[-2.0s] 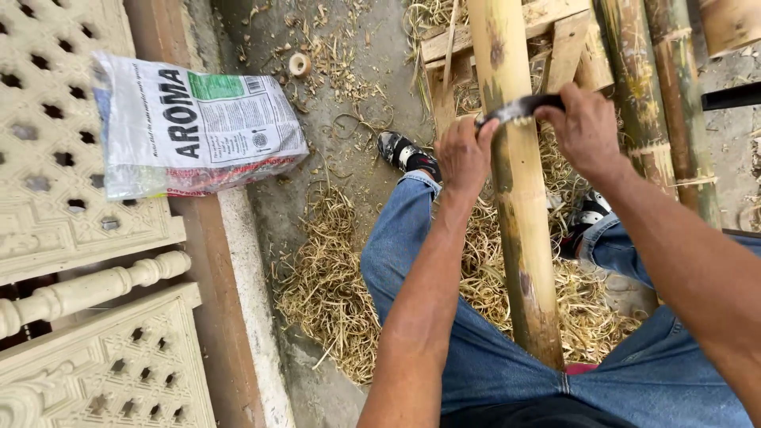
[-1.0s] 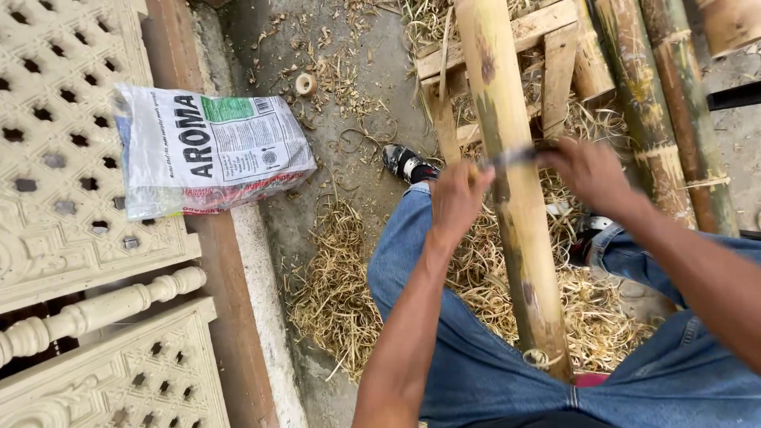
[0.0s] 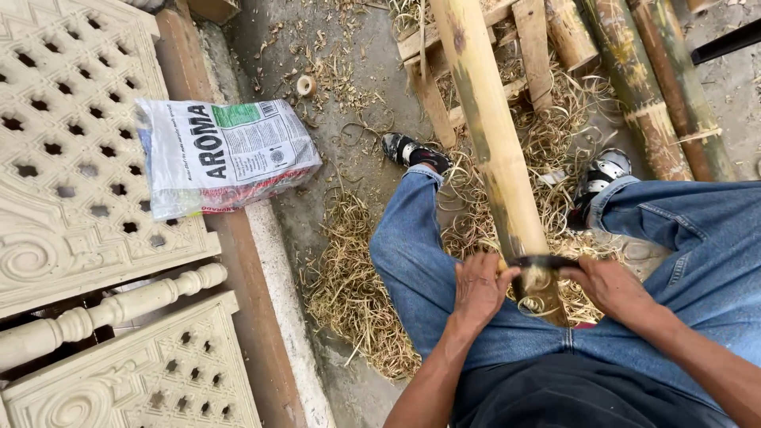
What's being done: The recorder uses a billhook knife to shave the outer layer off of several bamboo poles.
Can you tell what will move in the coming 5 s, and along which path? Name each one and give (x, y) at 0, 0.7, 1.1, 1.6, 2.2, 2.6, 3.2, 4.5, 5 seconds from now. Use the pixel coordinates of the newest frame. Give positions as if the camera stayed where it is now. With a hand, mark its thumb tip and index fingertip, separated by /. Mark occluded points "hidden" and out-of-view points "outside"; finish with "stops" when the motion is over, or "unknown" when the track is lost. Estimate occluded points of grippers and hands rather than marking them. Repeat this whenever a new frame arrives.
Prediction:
curved billhook knife: (535, 262) (369, 230) (395, 230) (383, 227) (394, 222) (385, 212) (467, 131) (484, 124) (509, 208)
partly shaved bamboo pole: (492, 131) (492, 121) (494, 127) (495, 127) (490, 114) (494, 122) (487, 143) stops
left hand: (513, 264)/(494, 259) (382, 273)/(396, 278) (398, 267)/(413, 271) (389, 264)/(405, 267) (397, 261)/(409, 268) (388, 248)/(403, 263) (439, 162)/(437, 178) (466, 143)/(450, 157) (488, 223)/(472, 232)
right hand: (564, 263)/(582, 266) (497, 240)/(541, 226) (502, 231)/(536, 217) (495, 221)/(540, 205) (495, 231)/(534, 215) (494, 223)/(536, 204) (540, 144)/(575, 127) (509, 120)/(535, 122) (543, 204)/(561, 213)

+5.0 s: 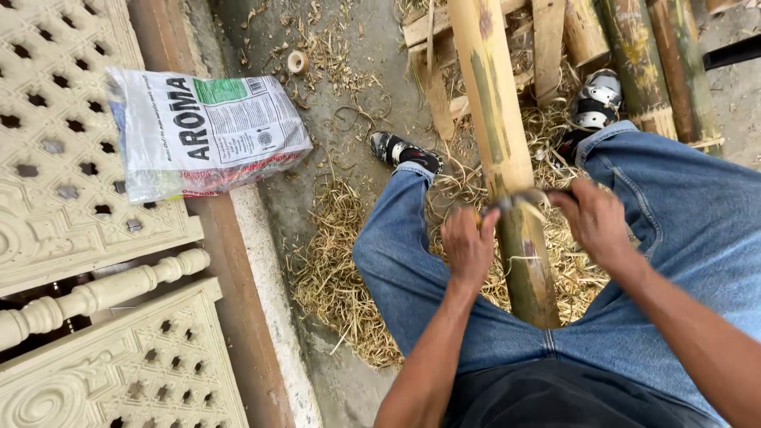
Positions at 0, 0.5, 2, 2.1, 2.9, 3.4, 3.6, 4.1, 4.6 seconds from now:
curved billhook knife: (518, 197) (490, 92) (500, 115) (489, 45) (531, 159) (521, 195) (498, 63) (516, 82) (549, 226)
left hand: (496, 212)/(478, 220) (471, 113)/(455, 128) (478, 129)/(462, 143) (467, 71)/(454, 83) (511, 175)/(488, 181) (502, 207)/(484, 216) (476, 88)/(463, 98) (495, 100)/(475, 109) (534, 238)/(514, 240)
right hand: (554, 194)/(571, 205) (514, 88)/(525, 90) (526, 111)/(537, 112) (516, 43)/(527, 47) (553, 162)/(578, 165) (547, 199)/(566, 201) (522, 62)/(535, 69) (539, 84)/(560, 89) (573, 228)/(586, 233)

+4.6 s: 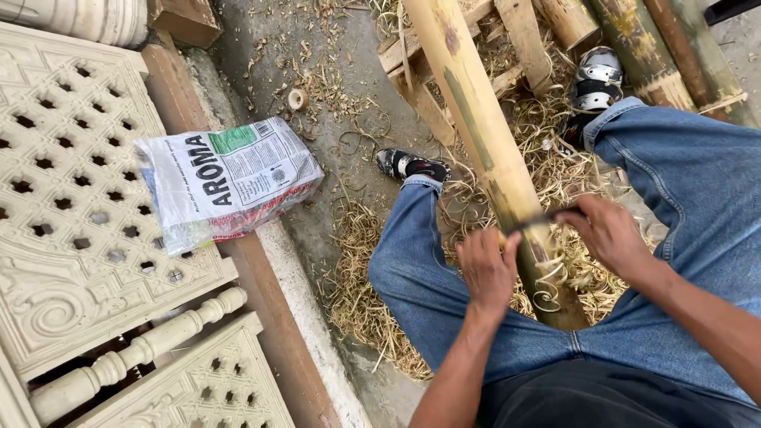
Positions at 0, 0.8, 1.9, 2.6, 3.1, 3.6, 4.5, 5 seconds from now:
curved billhook knife: (535, 220) (457, 53) (448, 90) (469, 136) (501, 225) (443, 106) (467, 142) (497, 212)
left hand: (518, 235)/(501, 239) (440, 74)/(426, 85) (435, 111)/(427, 122) (453, 153)/(439, 155) (483, 239)/(471, 238) (427, 123)/(422, 133) (453, 158)/(443, 162) (480, 230)/(471, 231)
right hand: (561, 218)/(577, 221) (480, 47)/(497, 42) (473, 81)/(483, 82) (489, 134)/(516, 132) (528, 225)/(553, 229) (466, 99)/(480, 97) (486, 143)/(515, 137) (525, 216)/(552, 219)

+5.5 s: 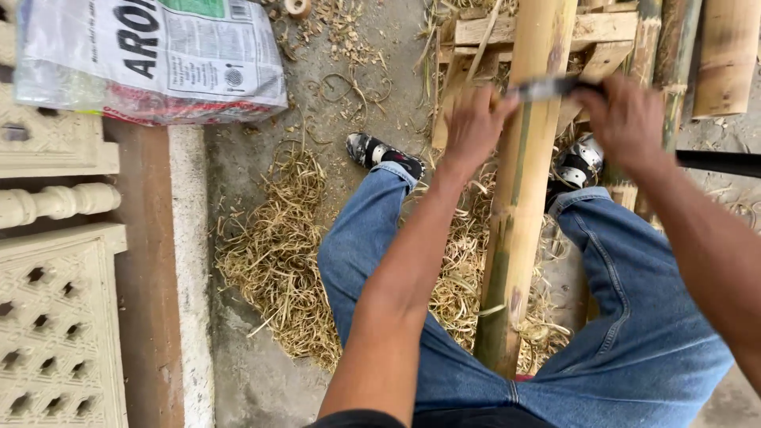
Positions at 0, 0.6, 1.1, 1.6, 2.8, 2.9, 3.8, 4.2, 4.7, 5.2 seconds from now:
curved billhook knife: (539, 89) (545, 143) (540, 254) (447, 202) (572, 148) (580, 81) (574, 172) (568, 238) (540, 289) (572, 53)
left hand: (514, 103)/(497, 112) (518, 155)/(499, 153) (509, 258)/(492, 252) (443, 251)/(451, 263) (540, 157)/(520, 169) (546, 98)/(523, 109) (544, 184)/(515, 177) (538, 253)/(509, 249) (517, 298)/(493, 295) (537, 76)/(514, 86)
right hand: (577, 95)/(592, 105) (577, 154)/(601, 166) (563, 270)/(590, 283) (563, 281)/(586, 285) (611, 156)/(623, 155) (622, 91)/(628, 96) (601, 185)/(632, 196) (594, 257)/(620, 266) (572, 308)/(577, 311) (610, 68)/(629, 67)

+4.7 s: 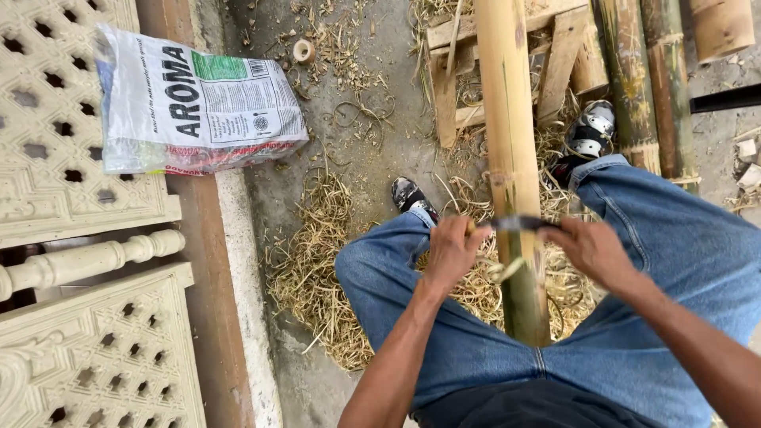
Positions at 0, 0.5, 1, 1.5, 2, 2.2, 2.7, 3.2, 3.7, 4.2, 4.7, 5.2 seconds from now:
curved billhook knife: (514, 224) (490, 23) (513, 135) (506, 232) (489, 81) (484, 44) (502, 137) (508, 216) (483, 116) (492, 134) (512, 223) (476, 84)
left hand: (490, 230)/(473, 236) (470, 48)/(456, 61) (493, 152)/(472, 153) (485, 241)/(470, 242) (468, 99)/(459, 109) (464, 60)/(452, 69) (482, 152)/(468, 157) (485, 226)/(472, 228) (464, 134)/(456, 142) (479, 150)/(468, 149) (488, 231)/(478, 234) (464, 102)/(458, 99)
right hand: (546, 235)/(555, 240) (519, 26)/(535, 22) (537, 142)/(567, 144) (535, 242)/(553, 244) (519, 82)/(536, 82) (512, 48)/(532, 45) (530, 140)/(553, 146) (534, 221)/(557, 225) (508, 116)/(526, 114) (516, 136)/(546, 140) (534, 229)/(559, 234) (500, 86)/(522, 87)

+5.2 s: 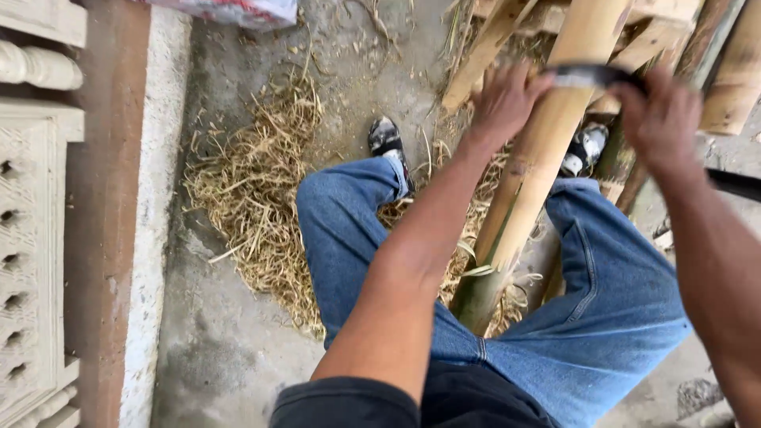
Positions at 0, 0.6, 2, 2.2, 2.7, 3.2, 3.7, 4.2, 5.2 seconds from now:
curved billhook knife: (577, 76) (551, 169) (571, 131) (553, 172) (517, 277) (564, 114) (529, 237) (581, 127) (560, 190)
left hand: (547, 90)/(537, 83) (521, 172)/(503, 172) (537, 140)/(521, 135) (521, 178)/(506, 174) (490, 275)/(473, 272) (532, 126)/(514, 128) (504, 227)/(489, 223) (547, 137)/(526, 128) (530, 201)/(508, 197)
right hand: (610, 93)/(628, 108) (573, 184)/(603, 203) (605, 143)/(625, 164) (581, 187)/(609, 207) (547, 293)/(570, 304) (602, 129)/(626, 149) (561, 248)/(578, 265) (607, 151)/(632, 161) (590, 212)/(607, 216)

